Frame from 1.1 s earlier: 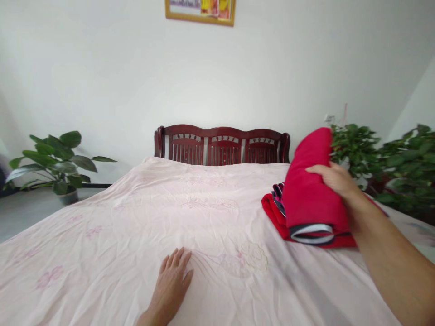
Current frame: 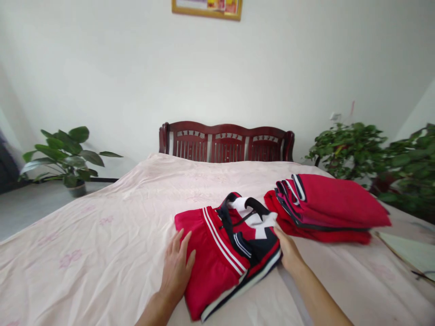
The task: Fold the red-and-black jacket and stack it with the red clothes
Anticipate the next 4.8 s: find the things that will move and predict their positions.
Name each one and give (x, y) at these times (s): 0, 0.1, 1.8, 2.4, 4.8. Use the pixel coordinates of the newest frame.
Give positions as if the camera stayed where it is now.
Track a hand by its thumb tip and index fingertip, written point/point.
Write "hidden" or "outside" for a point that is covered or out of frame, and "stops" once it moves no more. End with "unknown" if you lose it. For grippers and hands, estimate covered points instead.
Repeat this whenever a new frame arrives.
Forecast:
red-and-black jacket with white trim: (228, 249) (227, 253) (202, 260) (197, 260) hidden
left hand: (190, 249)/(191, 233) (199, 252)/(204, 239) (176, 232)/(170, 238) unknown

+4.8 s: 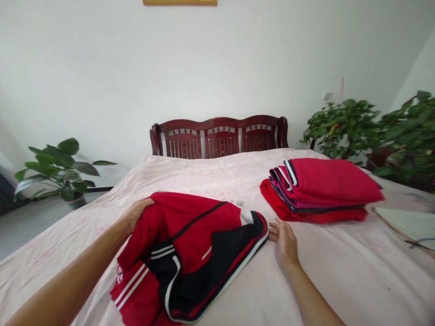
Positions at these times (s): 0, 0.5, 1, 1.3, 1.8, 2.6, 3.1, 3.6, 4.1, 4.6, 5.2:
red-and-black jacket with white trim: hidden hidden (78, 267) (78, 267) (77, 255) (88, 248) stops
red-and-black jacket with white trim: (332, 180) (332, 180) (332, 180) (332, 180) (332, 180) (332, 180) (332, 180) (331, 180) (255, 250) (264, 256) (227, 258)
right hand: (280, 221)/(275, 217) (275, 222)/(271, 220) (266, 226)/(264, 222) (265, 227)/(264, 223) (265, 228)/(263, 224) (268, 227)/(265, 223) (307, 197)/(305, 187) (309, 180)/(310, 175) (245, 204)/(241, 199) (293, 261)/(280, 233) (210, 252)/(205, 228)

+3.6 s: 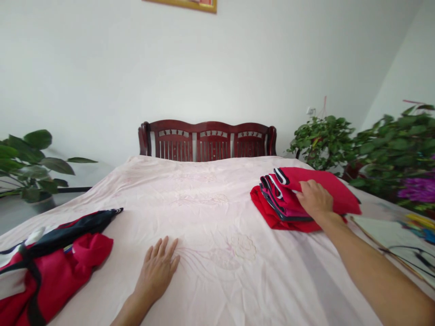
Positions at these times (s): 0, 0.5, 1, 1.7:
red-and-black jacket with white trim: (318, 190) (247, 263) (255, 268) (219, 278)
left hand: (175, 256)/(176, 240) (174, 256)/(175, 241) (173, 256)/(175, 242) (186, 274)/(195, 241)
right hand: (298, 190)/(299, 184) (237, 212)/(233, 207) (284, 273)/(271, 243) (201, 271)/(195, 240)

